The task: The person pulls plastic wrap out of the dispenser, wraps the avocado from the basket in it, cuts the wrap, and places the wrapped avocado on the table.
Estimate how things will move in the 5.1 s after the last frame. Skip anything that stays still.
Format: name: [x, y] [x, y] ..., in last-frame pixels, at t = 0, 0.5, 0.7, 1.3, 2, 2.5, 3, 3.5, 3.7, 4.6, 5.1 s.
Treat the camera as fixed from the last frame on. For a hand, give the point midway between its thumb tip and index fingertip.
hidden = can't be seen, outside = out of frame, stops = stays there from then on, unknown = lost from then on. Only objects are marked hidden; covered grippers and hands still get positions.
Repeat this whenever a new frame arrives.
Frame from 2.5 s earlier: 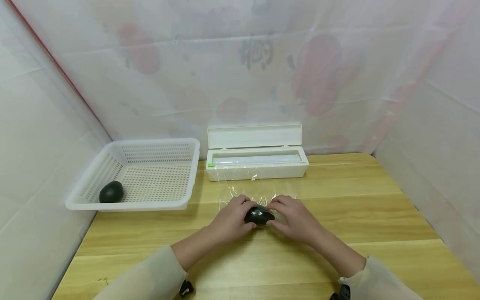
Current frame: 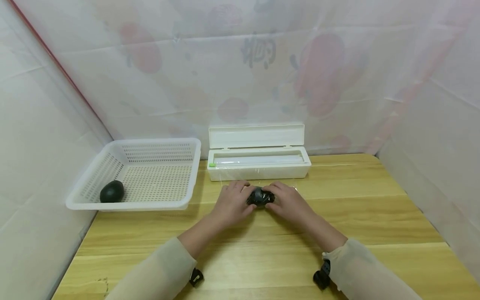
left hand: [263, 198] [263, 193] [263, 191] [253, 188] [249, 191] [248, 194] [267, 190] stops
right hand: [271, 199] [270, 193] [271, 192] [271, 191] [270, 191] [270, 192] [271, 191] [279, 190] stops

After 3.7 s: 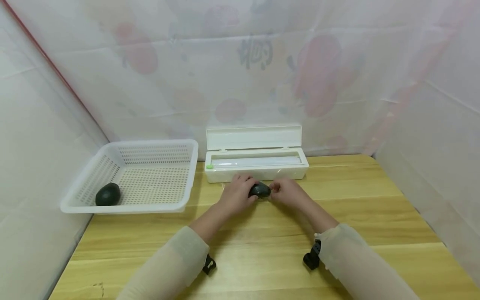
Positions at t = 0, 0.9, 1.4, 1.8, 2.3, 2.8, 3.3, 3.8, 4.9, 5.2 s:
left hand: [266, 191] [267, 190] [265, 190] [263, 188] [261, 187] [260, 185] [259, 184] [258, 184] [241, 174] [230, 170]
right hand: [277, 195] [279, 193] [276, 191] [270, 192] [268, 183] [267, 182] [270, 185] stops

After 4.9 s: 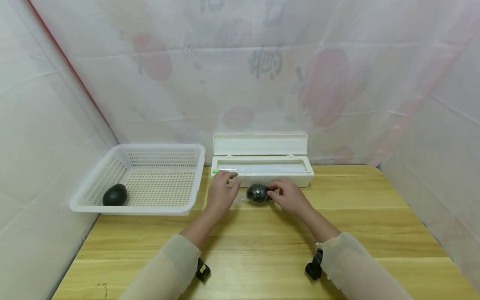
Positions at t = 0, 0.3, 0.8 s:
left hand: [247, 179] [235, 175] unknown

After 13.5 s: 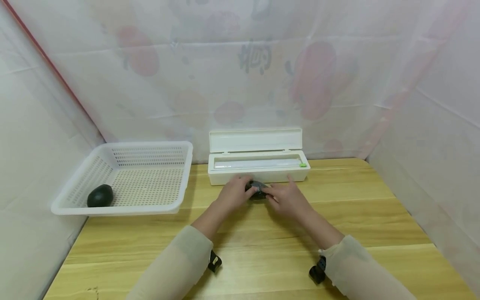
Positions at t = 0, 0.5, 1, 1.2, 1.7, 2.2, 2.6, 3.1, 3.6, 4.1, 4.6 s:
sheet of clear plastic wrap: [258, 190] [263, 196] [262, 200] [260, 198] [258, 200] stops
left hand: [263, 184] [263, 186] [263, 187] [260, 188] [264, 209] [263, 205] [263, 201] [261, 193] stops
right hand: [274, 193] [276, 200] [275, 202] [274, 204] [270, 205] [267, 208] [266, 200] [264, 197] [264, 195] stops

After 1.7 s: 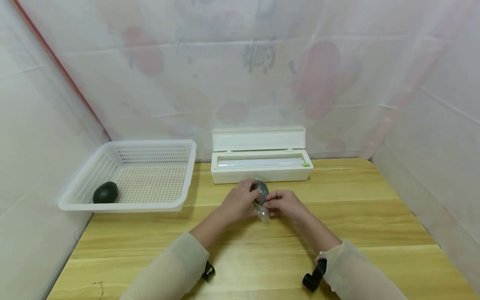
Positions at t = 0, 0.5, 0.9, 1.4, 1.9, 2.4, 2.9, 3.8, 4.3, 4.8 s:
dark green avocado: [259, 192] [258, 191] [258, 195] [257, 195] [258, 195] [258, 195] [258, 195] [256, 202] stops
left hand: [267, 208] [265, 204] [265, 200] [263, 192] [265, 189] [262, 190] [262, 192] stops
right hand: [272, 204] [270, 207] [268, 199] [267, 196] [267, 194] [268, 190] [267, 192] [268, 198] [265, 193] [265, 194]

